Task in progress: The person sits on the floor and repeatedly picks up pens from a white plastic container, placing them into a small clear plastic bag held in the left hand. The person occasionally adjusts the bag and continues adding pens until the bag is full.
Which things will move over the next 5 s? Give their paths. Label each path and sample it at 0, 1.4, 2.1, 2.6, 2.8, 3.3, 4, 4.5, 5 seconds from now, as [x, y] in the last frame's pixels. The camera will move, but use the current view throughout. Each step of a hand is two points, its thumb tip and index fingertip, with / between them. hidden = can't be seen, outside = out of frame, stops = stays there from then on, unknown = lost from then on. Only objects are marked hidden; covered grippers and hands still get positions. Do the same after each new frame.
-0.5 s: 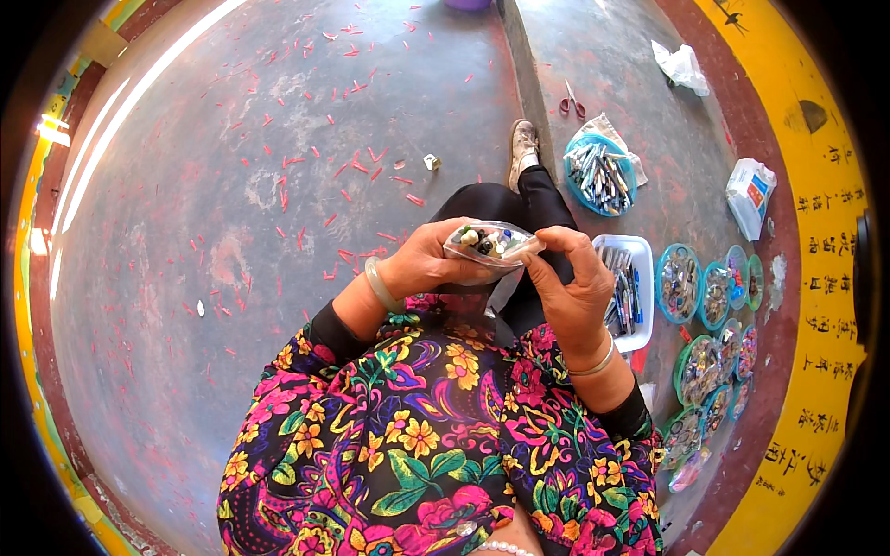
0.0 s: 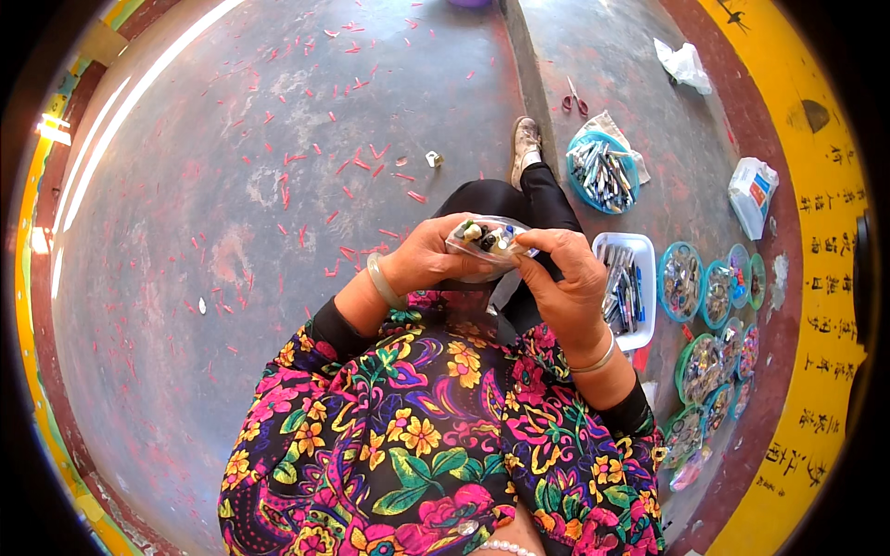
small clear plastic bag of pens: [489, 242] [488, 247] [486, 261] [487, 260] [488, 258] [490, 253] [497, 254] [494, 252] [489, 248]
pink pen in clear wrapper: hidden hidden hidden [609, 310] [607, 312] [624, 301] [597, 257] [528, 254] hidden
left hand: [486, 268]/[500, 229] [482, 269]/[485, 219] [482, 285]/[490, 235] [484, 282]/[490, 234] [485, 281]/[492, 233] [488, 278]/[497, 231] [494, 279]/[507, 234] stops
right hand: [521, 258]/[525, 240] [535, 268]/[538, 243] [623, 312]/[618, 306] [617, 311]/[611, 307] [614, 313]/[609, 310] [632, 299]/[653, 292] [643, 263]/[667, 233] [535, 259]/[540, 236] [518, 266]/[517, 254]

